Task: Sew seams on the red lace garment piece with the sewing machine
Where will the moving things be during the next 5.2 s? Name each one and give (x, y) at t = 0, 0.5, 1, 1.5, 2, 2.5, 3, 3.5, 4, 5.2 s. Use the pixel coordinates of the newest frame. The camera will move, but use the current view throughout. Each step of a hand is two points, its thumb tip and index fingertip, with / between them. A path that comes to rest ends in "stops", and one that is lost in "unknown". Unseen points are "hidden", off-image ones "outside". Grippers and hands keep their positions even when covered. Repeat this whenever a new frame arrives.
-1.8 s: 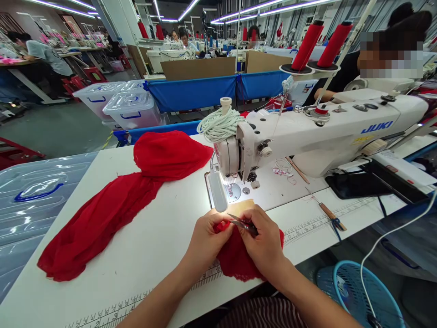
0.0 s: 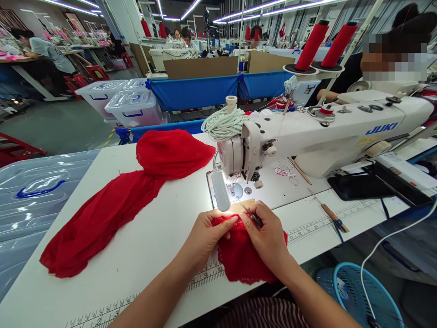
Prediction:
red lace garment piece: (242, 255) (241, 251) (242, 252) (244, 254) (243, 254) (243, 254) (242, 254) (242, 254) (242, 253) (251, 251)
red-handled thread snips: (255, 219) (253, 222) (256, 217) (252, 228) (253, 227) (253, 227) (252, 227) (253, 227) (253, 223) (288, 208)
right hand: (245, 213)/(245, 220) (242, 219)/(240, 220) (245, 217)/(243, 220) (245, 228)/(254, 244) (244, 228)/(255, 244) (245, 228)/(254, 244) (245, 228)/(253, 244) (245, 227)/(253, 243) (246, 224)/(246, 237) (272, 206)/(273, 214)

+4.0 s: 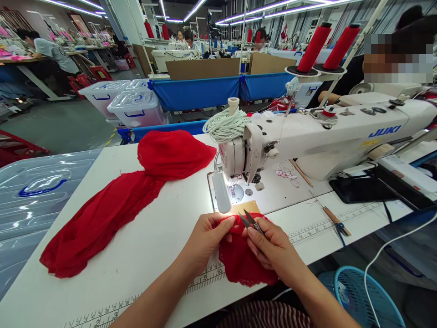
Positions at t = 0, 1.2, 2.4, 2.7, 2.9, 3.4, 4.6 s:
red lace garment piece: (243, 256) (252, 254) (251, 257) (250, 257) (251, 257) (247, 256) (245, 268)
red-handled thread snips: (254, 226) (289, 211) (267, 215) (263, 216) (262, 214) (273, 219) (249, 223)
left hand: (239, 216)/(239, 234) (243, 222)/(246, 229) (247, 227)/(237, 227) (245, 225)/(234, 225) (246, 227)/(232, 226) (248, 225)/(247, 234) (237, 211)/(242, 217)
right hand: (246, 227)/(246, 239) (273, 209)/(274, 217) (250, 216)/(254, 224) (248, 217)/(250, 222) (247, 218)/(253, 225) (255, 217)/(259, 226) (245, 222)/(243, 232)

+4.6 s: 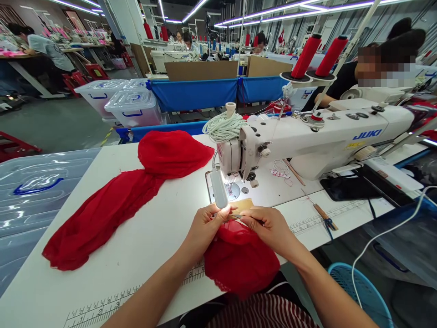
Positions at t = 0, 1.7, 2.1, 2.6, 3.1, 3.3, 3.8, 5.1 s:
red lace garment piece: (240, 258) (194, 253) (228, 246) (235, 247) (236, 255) (239, 255) (242, 254) (245, 264)
red-handled thread snips: (244, 217) (284, 190) stops
left hand: (233, 206)/(238, 212) (165, 253)/(161, 242) (219, 258)/(218, 248) (224, 253)/(233, 235) (234, 240)/(230, 253) (240, 246)/(242, 257) (237, 245)/(238, 251) (234, 262)/(242, 287)
right hand: (240, 217)/(238, 226) (252, 306)/(240, 288) (239, 258)/(228, 245) (249, 238)/(236, 237) (235, 270)/(235, 267) (231, 271)/(240, 261) (251, 248)/(243, 249) (260, 247)/(254, 242)

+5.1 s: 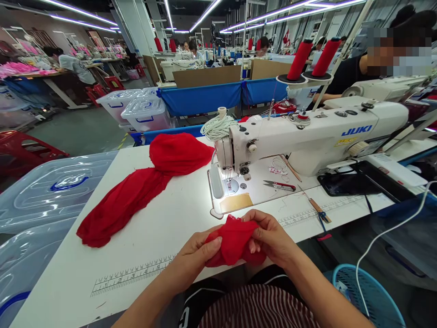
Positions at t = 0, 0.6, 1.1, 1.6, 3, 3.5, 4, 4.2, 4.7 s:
red lace garment piece: (234, 241) (236, 225) (240, 228) (235, 206) (231, 196) (232, 190) stops
left hand: (223, 236)/(230, 257) (221, 231)/(233, 232) (230, 237)/(231, 241) (220, 212)/(227, 218) (210, 204)/(224, 213) (221, 190)/(224, 197) (219, 198)/(225, 204) (220, 197)/(226, 201) (222, 191)/(226, 193)
right hand: (246, 228)/(245, 226) (253, 228)/(258, 236) (241, 237)/(235, 231) (243, 214)/(236, 208) (242, 198)/(236, 198) (244, 187)/(237, 185) (245, 189)/(239, 196) (242, 189)/(242, 197) (245, 187)/(240, 187)

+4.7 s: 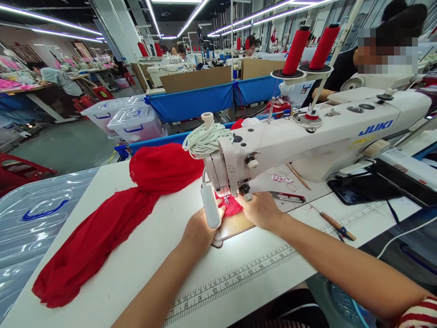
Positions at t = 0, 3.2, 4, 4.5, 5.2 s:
red-handled thread snips: (287, 197) (287, 197) (287, 197) (287, 194) (240, 207)
left hand: (219, 213)/(225, 213) (227, 210)/(218, 217) (222, 209)/(211, 215) unknown
right hand: (247, 203)/(241, 203) (233, 207)/(236, 212) (231, 221)/(237, 222) (288, 196)/(286, 193) (242, 206)/(244, 203)

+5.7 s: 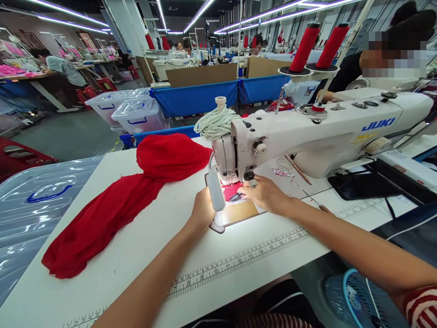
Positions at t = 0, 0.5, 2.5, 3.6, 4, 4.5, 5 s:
red-handled thread snips: (240, 196) (239, 198) (285, 181) stops
left hand: (225, 195)/(215, 200) (226, 195)/(214, 199) (229, 219)/(230, 216) (239, 232)/(233, 206) (238, 227)/(233, 205) (238, 229)/(234, 206) (235, 232)/(233, 206)
right hand: (242, 195)/(242, 196) (240, 197)/(243, 202) (245, 203)/(240, 207) (246, 200)/(246, 206) (248, 196)/(244, 203) (247, 195)/(245, 202) (247, 198)/(247, 205)

